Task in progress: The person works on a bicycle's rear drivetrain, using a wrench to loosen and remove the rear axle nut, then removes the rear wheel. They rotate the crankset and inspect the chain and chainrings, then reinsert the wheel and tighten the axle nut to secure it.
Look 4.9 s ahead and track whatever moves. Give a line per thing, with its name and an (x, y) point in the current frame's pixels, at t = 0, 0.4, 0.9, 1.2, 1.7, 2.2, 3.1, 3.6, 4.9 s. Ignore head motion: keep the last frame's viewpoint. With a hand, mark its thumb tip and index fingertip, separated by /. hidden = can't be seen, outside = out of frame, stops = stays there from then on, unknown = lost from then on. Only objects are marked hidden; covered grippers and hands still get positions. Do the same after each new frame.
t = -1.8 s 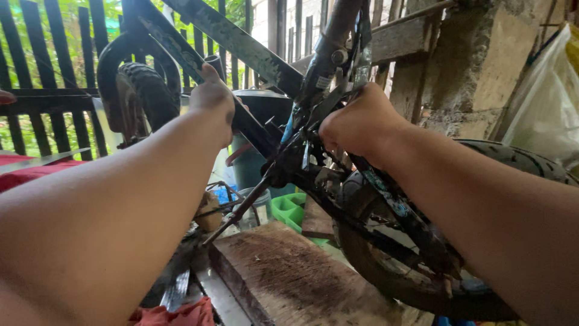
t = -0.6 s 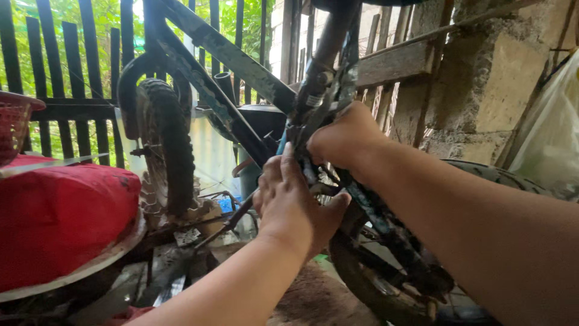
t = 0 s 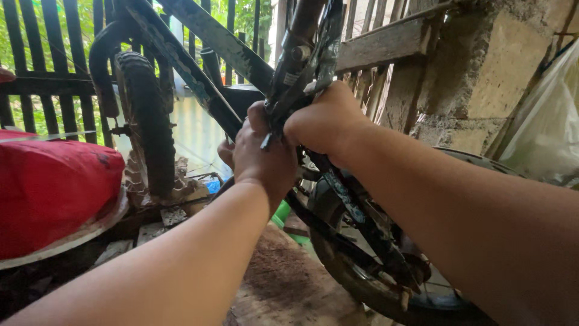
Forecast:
small black and blue bicycle: (280, 107) (283, 107) (278, 105) (280, 107) (275, 106) (287, 99) (264, 86) (220, 58) (282, 76)
left hand: (291, 133)/(264, 109) (292, 131)/(270, 115) (289, 124)/(266, 114) (293, 122)/(267, 114) (283, 119)/(264, 113) (257, 95)/(264, 109) (207, 83)/(236, 91) (169, 59)/(194, 68) (197, 133)/(181, 117)
right hand: (292, 134)/(287, 114) (294, 137)/(290, 116) (290, 134)/(286, 122) (288, 137)/(284, 122) (366, 140)/(360, 107) (534, 194)/(425, 183) (482, 164)/(414, 185) (454, 99)/(386, 132) (373, 121)/(339, 139)

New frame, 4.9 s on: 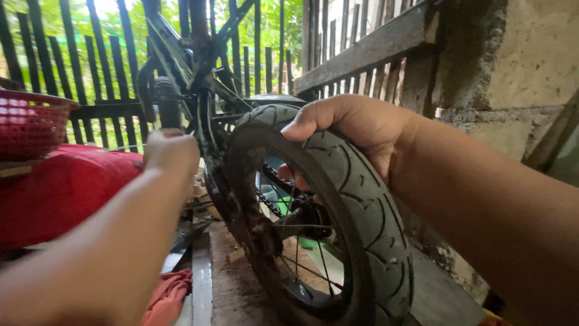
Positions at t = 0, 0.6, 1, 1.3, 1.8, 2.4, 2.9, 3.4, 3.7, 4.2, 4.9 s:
small black and blue bicycle: (204, 101) (195, 100) (193, 92) (195, 93) (197, 96) (196, 102) (196, 86) (181, 86) (181, 94) (189, 97) (193, 101)
left hand: (194, 149)/(185, 137) (210, 148)/(198, 140) (210, 147)/(183, 134) (211, 149)/(185, 134) (209, 150)/(184, 136) (208, 147)/(183, 131) (191, 134)/(180, 118) (155, 141)/(165, 126) (149, 147)/(160, 132) (152, 152)/(165, 137) (164, 158)/(171, 142)
right hand: (291, 132)/(280, 150) (280, 129)/(268, 151) (276, 120)/(257, 146) (296, 98)/(270, 133) (306, 140)/(290, 155) (292, 152)/(281, 166) (280, 165)/(271, 179) (194, 194)/(184, 204) (174, 216)/(162, 227) (187, 193)/(161, 221) (201, 197)/(187, 214)

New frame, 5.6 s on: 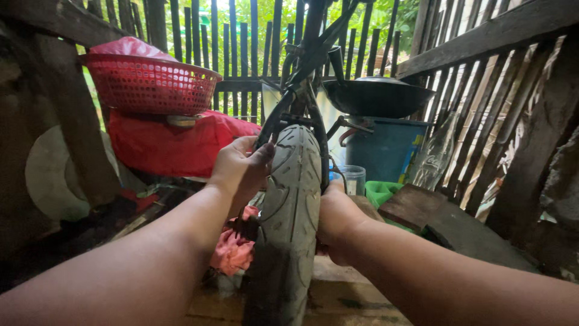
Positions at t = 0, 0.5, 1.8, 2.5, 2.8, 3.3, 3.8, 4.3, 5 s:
small black and blue bicycle: (303, 89) (301, 94) (288, 99) (288, 100) (287, 99) (280, 101) (270, 102) (281, 145) (269, 99)
left hand: (272, 143)/(274, 144) (263, 147)/(251, 164) (259, 148)/(251, 166) (247, 143)/(243, 170) (235, 154)/(234, 166) (224, 164)/(223, 167) (152, 186)/(155, 200) (260, 113)/(261, 106) (289, 149)/(270, 147)
right hand: (302, 184)/(294, 194) (295, 199)/(305, 195) (303, 123)/(296, 130) (306, 93)/(293, 102) (311, 82)/(296, 86) (287, 71)/(277, 73) (280, 63)/(272, 64) (267, 70)/(259, 73) (271, 85)/(265, 90)

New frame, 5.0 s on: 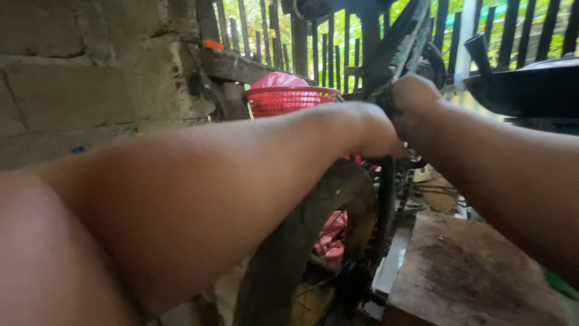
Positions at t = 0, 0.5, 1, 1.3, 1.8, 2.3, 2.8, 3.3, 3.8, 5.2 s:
small black and blue bicycle: (385, 104) (379, 113) (377, 104) (378, 107) (368, 104) (352, 87) (344, 96) (348, 93) (348, 90) (366, 101)
left hand: (403, 157)/(382, 155) (405, 170)/(377, 168) (400, 164)/(373, 158) (404, 165)/(379, 159) (371, 157)/(372, 156) (345, 139)/(340, 144) (327, 146)/(314, 134) (319, 138)/(322, 130) (314, 127)/(325, 121) (331, 135)/(339, 130)
right hand: (389, 89)/(382, 96) (381, 101)/(376, 108) (413, 51)/(400, 56) (415, 46)/(401, 49) (418, 38)/(404, 42) (417, 23)/(404, 29) (424, 21)/(413, 29) (438, 18)/(428, 29) (441, 20)/(433, 32) (466, 38)/(462, 49)

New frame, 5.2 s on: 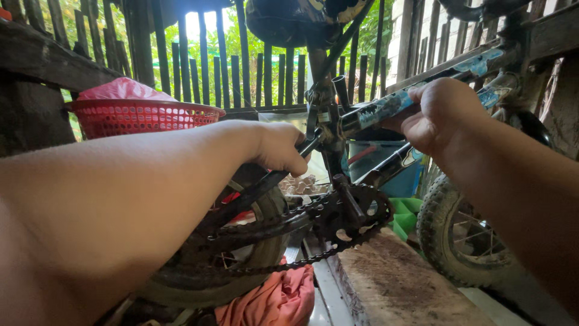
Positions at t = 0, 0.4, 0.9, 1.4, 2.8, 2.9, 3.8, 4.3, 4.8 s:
left hand: (298, 175)/(298, 167) (298, 174)/(299, 166) (301, 167)/(299, 164) (302, 161)/(303, 144) (301, 165)/(304, 145) (300, 164)/(305, 143) (307, 165)/(302, 155) (306, 170)/(300, 152) (303, 166)/(296, 149)
right hand: (422, 87)/(410, 95) (418, 91)/(411, 101) (413, 92)/(407, 102) (405, 108)/(399, 113) (356, 146)/(369, 132) (356, 153)/(373, 121) (366, 156)/(384, 122) (461, 137)/(457, 121) (425, 185)/(417, 142)

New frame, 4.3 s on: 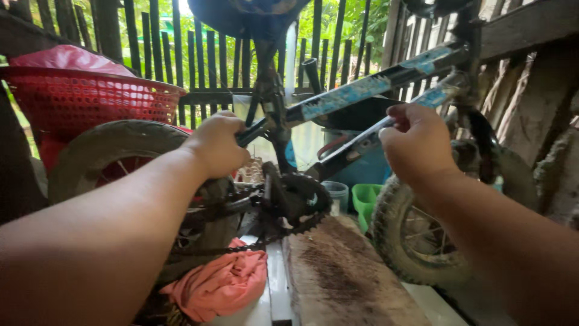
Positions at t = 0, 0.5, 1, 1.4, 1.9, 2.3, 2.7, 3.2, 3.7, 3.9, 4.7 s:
small black and blue bicycle: (277, 127) (275, 126) (273, 125) (276, 124) (279, 125) (280, 123) (282, 122) (280, 114) (266, 103) (260, 101) (275, 118)
left hand: (243, 152)/(241, 135) (242, 149)/(238, 131) (229, 152)/(223, 128) (153, 185)/(138, 180) (123, 203)/(142, 214) (146, 185)/(175, 220) (139, 184)/(166, 219) (144, 180)/(169, 213) (149, 178)/(171, 207) (148, 177)/(170, 206) (158, 176)/(176, 199)
right hand: (387, 129)/(387, 113) (349, 173)/(350, 131) (338, 169)/(334, 143) (340, 177)/(337, 144) (341, 171)/(340, 146) (355, 163)/(345, 142) (361, 152)/(348, 143) (361, 144)/(347, 136) (341, 138)/(334, 127) (326, 147)/(328, 123) (353, 143)/(341, 140)

